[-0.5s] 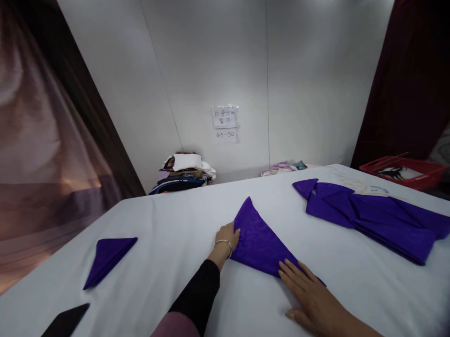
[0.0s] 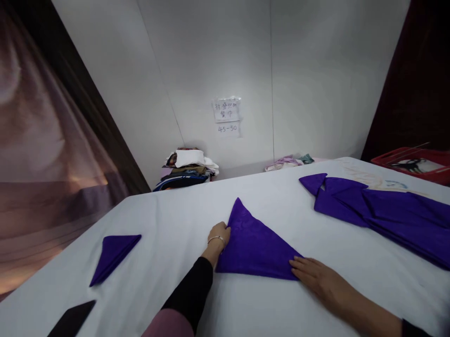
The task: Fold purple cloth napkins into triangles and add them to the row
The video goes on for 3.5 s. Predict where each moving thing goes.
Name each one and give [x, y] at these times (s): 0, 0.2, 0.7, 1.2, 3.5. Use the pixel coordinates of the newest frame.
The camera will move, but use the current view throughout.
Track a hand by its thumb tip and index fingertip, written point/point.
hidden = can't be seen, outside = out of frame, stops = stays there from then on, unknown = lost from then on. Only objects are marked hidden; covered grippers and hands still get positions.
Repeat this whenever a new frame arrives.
purple cloth napkin: [252, 246] [248, 250] [271, 262] [271, 260] [265, 262]
left hand: [229, 228]/[228, 231] [223, 239]/[224, 244] [236, 246]/[235, 250] [244, 249]/[232, 235] unknown
right hand: [303, 285]/[287, 274] [301, 262]/[288, 257] [296, 246]/[284, 236] [287, 245]/[291, 229] [304, 215]/[303, 220]

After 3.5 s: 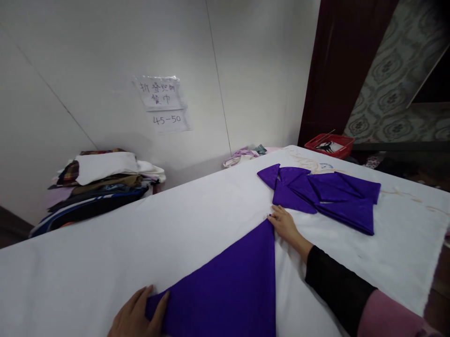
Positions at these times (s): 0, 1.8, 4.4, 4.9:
right hand: [268, 216]/[268, 221] [272, 217]/[270, 219] [256, 241]/[256, 222] [259, 240]/[259, 222]

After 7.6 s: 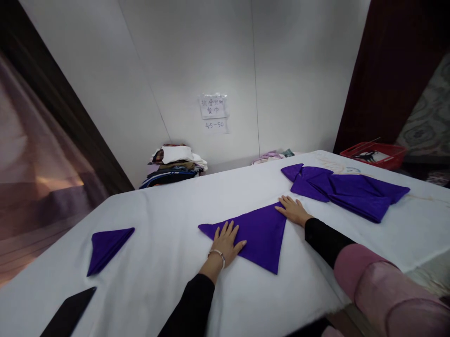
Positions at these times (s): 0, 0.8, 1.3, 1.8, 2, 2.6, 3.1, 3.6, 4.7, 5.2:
right hand: [276, 207]/[278, 199] [256, 227]/[256, 212] [273, 209]/[275, 199] [275, 207]/[277, 198] [274, 210]/[275, 199] [278, 231]/[274, 218] [283, 199]/[283, 201] [285, 200]/[285, 205] [288, 199]/[287, 199] [287, 200]/[288, 199]

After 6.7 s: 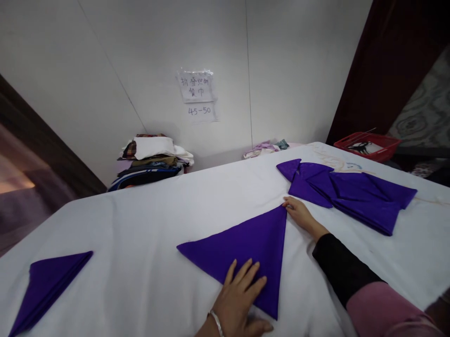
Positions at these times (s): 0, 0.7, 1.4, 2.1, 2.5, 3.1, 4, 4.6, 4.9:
purple cloth napkin: [247, 251] [250, 254] [254, 255] [250, 253] [249, 255] [235, 250] [230, 244] stops
left hand: [265, 327]/[267, 278] [274, 323]/[278, 304] [186, 247]/[183, 240] [186, 247]/[186, 249] [183, 259]/[184, 265] [171, 277]/[174, 278] [252, 284]/[244, 248] stops
right hand: [287, 208]/[283, 207] [293, 214]/[283, 208] [285, 209]/[283, 209] [286, 207]/[285, 208] [270, 198]/[271, 195] [242, 190]/[243, 186] [233, 229]/[237, 210] [234, 205]/[240, 193] [235, 201]/[239, 192]

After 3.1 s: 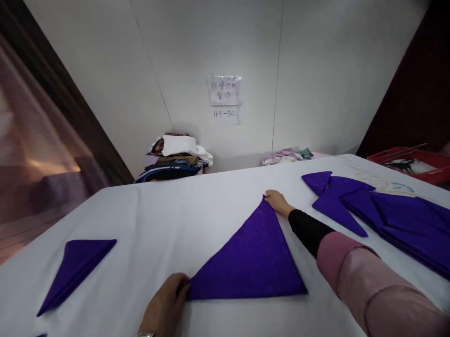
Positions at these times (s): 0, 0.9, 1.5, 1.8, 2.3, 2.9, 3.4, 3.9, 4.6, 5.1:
purple cloth napkin: [253, 264] [249, 257] [249, 254] [247, 254] [247, 255] [257, 259] [275, 299] [271, 273] [266, 261] [268, 263]
left hand: [186, 282]/[188, 282] [275, 313]/[265, 266] [273, 316]/[265, 266] [277, 315]/[266, 266] [272, 304]/[266, 265] [190, 290]/[205, 275] outside [241, 231]/[239, 230] [247, 215]/[244, 216] [244, 215]/[242, 209]
right hand: [262, 197]/[263, 193] [253, 240]/[257, 219] [255, 213]/[260, 201] [256, 209]/[260, 199] [275, 309]/[267, 266] [298, 294]/[279, 275] [331, 293]/[314, 290] [335, 308]/[324, 298] [329, 299]/[331, 304] [330, 300]/[329, 301]

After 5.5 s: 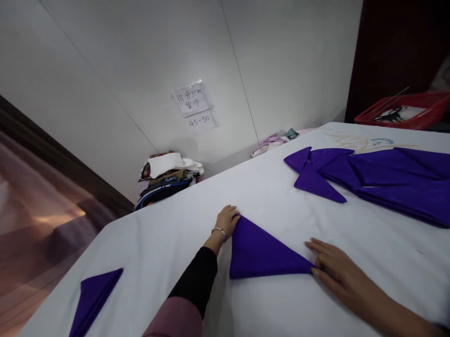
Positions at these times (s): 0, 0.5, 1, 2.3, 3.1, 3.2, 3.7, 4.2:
purple cloth napkin: [260, 255] [261, 255] [259, 255] [206, 302] [227, 277] [234, 284] [261, 291] [264, 292]
left hand: [238, 216]/[242, 215] [239, 214]/[239, 215] [233, 215]/[230, 217] [179, 265]/[184, 253] [161, 269]/[172, 249] [165, 282]/[175, 263] [216, 273]/[216, 276] [232, 271]/[234, 264]
right hand: [314, 272]/[319, 276] [316, 270]/[322, 273] [317, 270]/[321, 274] [277, 312]/[259, 241] [295, 270]/[295, 271] [304, 268]/[301, 265] [300, 251]/[294, 249] [306, 247]/[300, 240]

